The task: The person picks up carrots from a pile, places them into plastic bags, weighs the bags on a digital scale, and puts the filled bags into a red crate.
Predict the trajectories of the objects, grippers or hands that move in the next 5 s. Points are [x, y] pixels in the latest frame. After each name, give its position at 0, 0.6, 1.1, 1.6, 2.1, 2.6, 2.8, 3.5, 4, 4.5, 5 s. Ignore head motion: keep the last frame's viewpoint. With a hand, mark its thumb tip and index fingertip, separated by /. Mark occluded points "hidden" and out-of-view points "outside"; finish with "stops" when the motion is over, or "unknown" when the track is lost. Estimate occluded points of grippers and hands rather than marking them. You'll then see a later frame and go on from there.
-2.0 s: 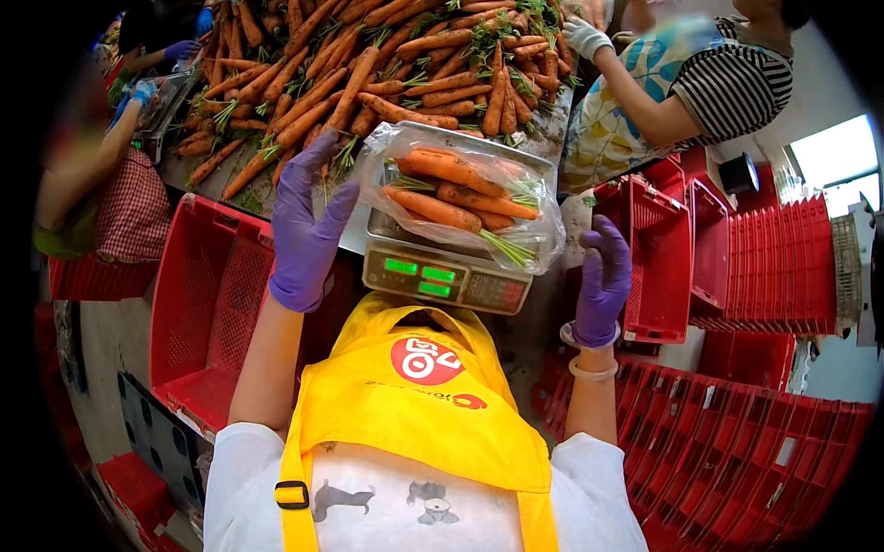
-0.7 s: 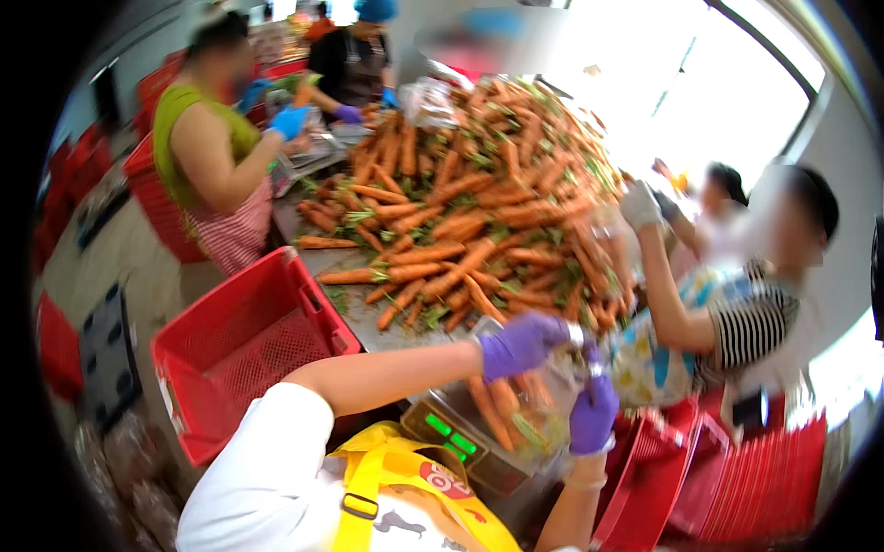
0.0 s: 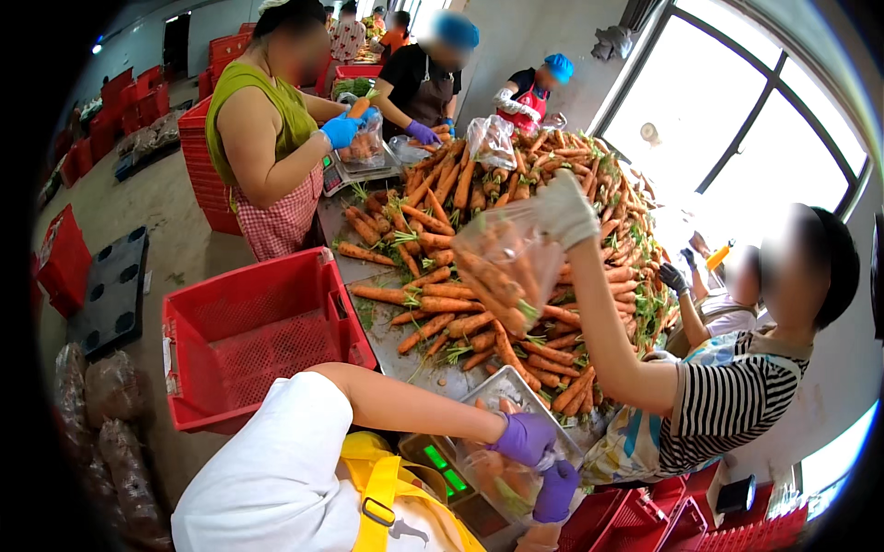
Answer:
clear plastic bag of carrots: [504, 466] [508, 451] [528, 455] [498, 444] [509, 439] [505, 441] [499, 447] [497, 446] [486, 434] [345, 291] [277, 328]
left hand: [539, 464]/[533, 459] [518, 448]/[522, 447] [579, 455]/[585, 450] [513, 397]/[515, 391] [514, 380]/[531, 378] [550, 428]/[554, 428] [538, 443]/[535, 438] [534, 442]/[556, 432] [406, 394]/[417, 381] [306, 315]/[343, 297] [259, 347]/[277, 349]
right hand: [549, 459]/[543, 460] [529, 469]/[531, 454] [562, 442]/[578, 412] [489, 491]/[494, 494] [506, 481]/[512, 491] [551, 425]/[567, 406] [553, 421]/[559, 410] [519, 444]/[539, 429] [528, 412]/[524, 418] [398, 312]/[384, 304] [307, 310]/[301, 323]

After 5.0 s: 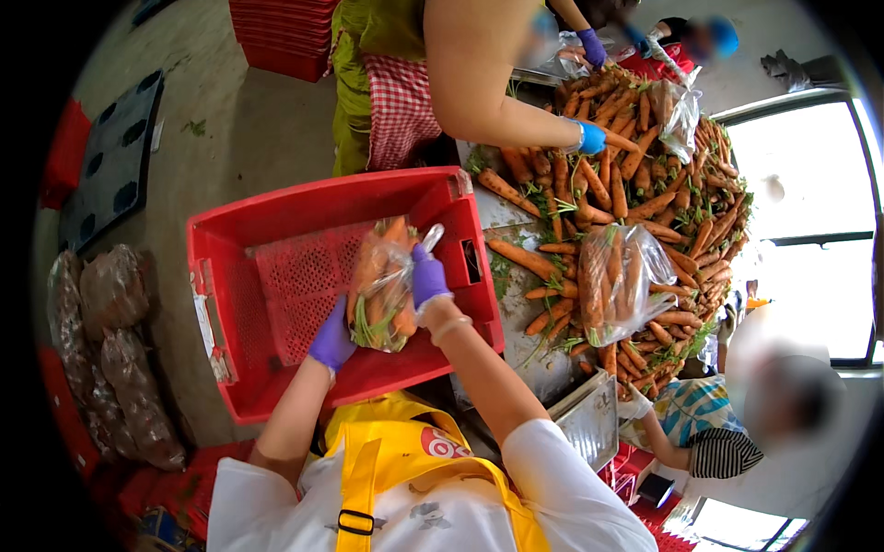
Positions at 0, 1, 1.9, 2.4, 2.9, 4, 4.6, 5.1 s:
clear plastic bag of carrots: [387, 283] [444, 295] [453, 321] stops
clear plastic bag of carrots: [619, 282] [619, 282] [605, 284] [662, 328] [627, 453] [609, 454] [589, 449] [596, 453]
left hand: [350, 299]/[369, 294] [494, 329]/[487, 296] [640, 242]/[663, 222] [738, 267]/[729, 280] [695, 417]/[679, 426] [632, 472]/[634, 467] [602, 470]/[602, 467] [597, 473]/[609, 468]
right hand: [418, 246]/[402, 255] [481, 362]/[472, 350] [633, 309]/[654, 312] [708, 374]/[705, 368] [659, 489]/[659, 484] [619, 510]/[622, 503] [597, 518]/[596, 512] [604, 517]/[603, 515]

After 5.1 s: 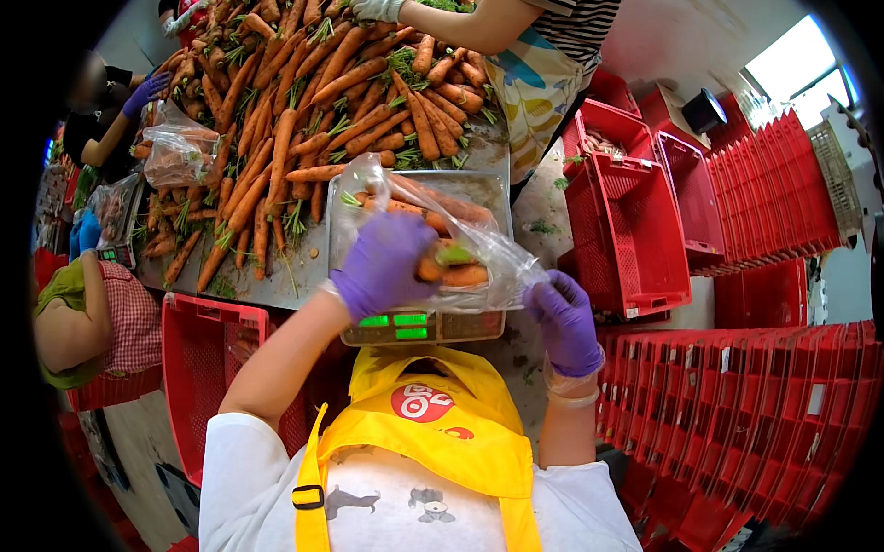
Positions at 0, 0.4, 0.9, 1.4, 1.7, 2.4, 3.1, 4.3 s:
clear plastic bag of carrots: [439, 237] [420, 234] [427, 235] [427, 235] [427, 235] [396, 240] [401, 246] [385, 243]
large thick carrot: [431, 265] [252, 178] [255, 198] [256, 148] [247, 161] stops
short stubby carrot: hidden hidden hidden hidden hidden [388, 241] [392, 269] [392, 240]
left hand: [431, 269]/[430, 246] [180, 195]/[202, 175] [229, 225]/[252, 218] [225, 164]/[249, 157] [396, 169]/[376, 124] [262, 263]/[287, 284] [307, 257]/[335, 228] [285, 249]/[338, 226]
right hand: [538, 290]/[535, 289] [557, 252]/[541, 242] [601, 232]/[578, 219] [631, 267]/[610, 249] [489, 267]/[471, 224] [407, 258]/[411, 203] [406, 290]/[406, 260] [402, 247]/[418, 204]

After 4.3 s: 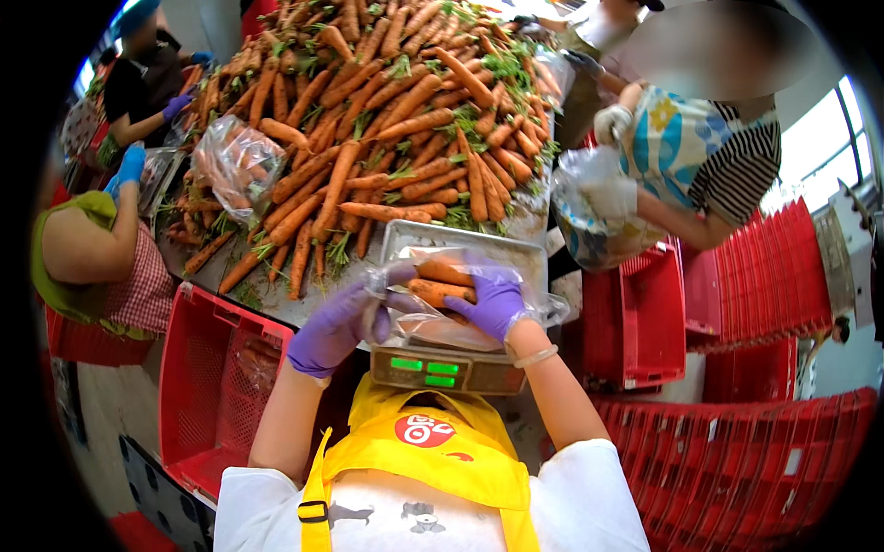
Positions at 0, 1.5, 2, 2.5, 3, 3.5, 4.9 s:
clear plastic bag of carrots: [442, 297] [425, 290] [451, 289] [421, 289] [430, 284] [447, 302] [465, 318]
short stubby carrot: [439, 293] [333, 105] stops
tapered carrot with green stem: hidden hidden [389, 77] [362, 91] [374, 130] [454, 183] [470, 302]
left hand: [367, 291]/[409, 276] [370, 296]/[394, 311] [398, 300]/[428, 307] [363, 301]/[390, 308] [373, 275]/[404, 283] [358, 217]/[392, 213] [375, 288]/[352, 241]
right hand: [449, 301]/[468, 263] [346, 112]/[357, 103] [411, 89]/[403, 109] [356, 91]/[355, 72] [372, 136]/[383, 136] [417, 248]/[397, 229] [585, 315]/[598, 298]

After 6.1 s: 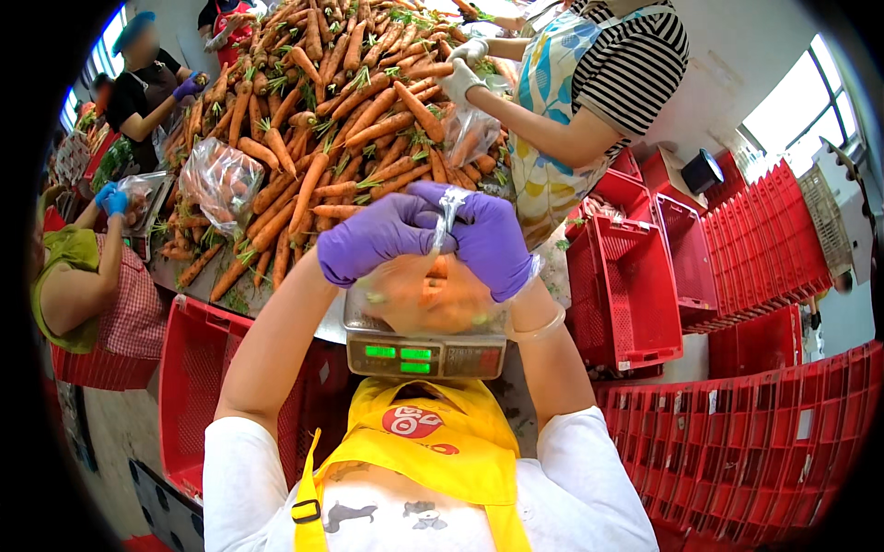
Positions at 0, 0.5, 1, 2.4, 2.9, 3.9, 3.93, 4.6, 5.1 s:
clear plastic bag of carrots: [431, 290] [422, 279] [423, 280] [397, 299] [289, 320] [238, 416] [236, 411] [238, 390] [238, 390]
left hand: [446, 250]/[453, 236] [379, 224]/[379, 219] [376, 223]/[389, 209] [436, 257]/[438, 226] [283, 383]/[280, 363] [254, 454]/[257, 448] [254, 449]/[258, 442] [248, 204]/[213, 179] [289, 185]/[280, 155]
right hand: [433, 226]/[419, 191] [435, 325]/[442, 322] [439, 326]/[450, 324] [437, 276]/[439, 263] [323, 247]/[327, 267] [249, 389]/[251, 398] [251, 386]/[254, 394] [403, 302]/[392, 303] [356, 276]/[347, 275]

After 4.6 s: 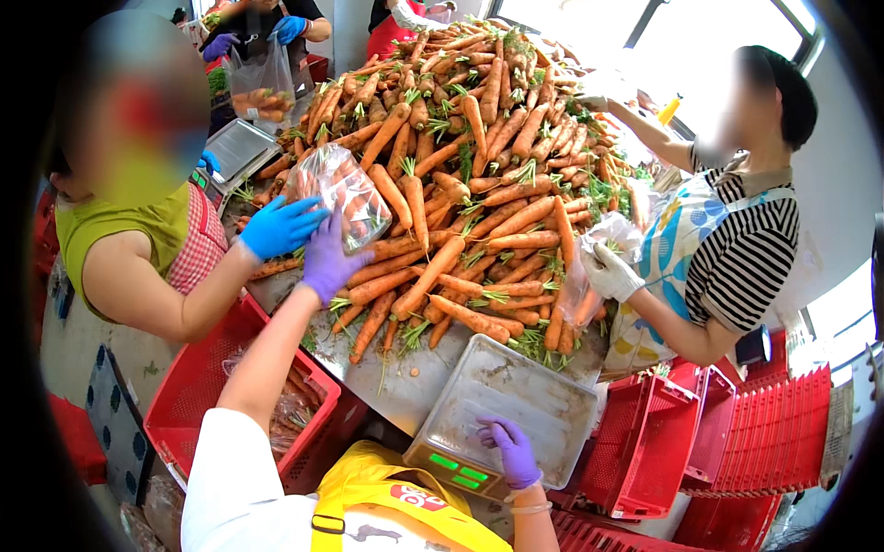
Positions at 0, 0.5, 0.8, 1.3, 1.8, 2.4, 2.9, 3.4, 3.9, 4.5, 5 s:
clear plastic bag with two carrots: [594, 273] [594, 273] [594, 273] [582, 266] [580, 302] [549, 427] [567, 430] [535, 407] [508, 407] [519, 403] [529, 399]
left hand: [367, 251]/[338, 203] [420, 255]/[422, 218] [437, 300]/[449, 265] [421, 394]/[431, 365] [390, 370]/[393, 342] [500, 422]/[491, 409] [571, 437]/[576, 416] [518, 386]/[512, 330] [463, 437]/[485, 381] [492, 422]/[499, 390] [533, 403]/[530, 373]
right hand: [494, 428]/[481, 421] [462, 389]/[450, 381] [469, 372]/[479, 356] [597, 256]/[611, 258] [656, 237]/[636, 242] [660, 414]/[651, 402] [670, 433]/[658, 403] [578, 448]/[625, 409] [579, 415]/[570, 407] [570, 440]/[576, 417] [599, 410]/[591, 400]

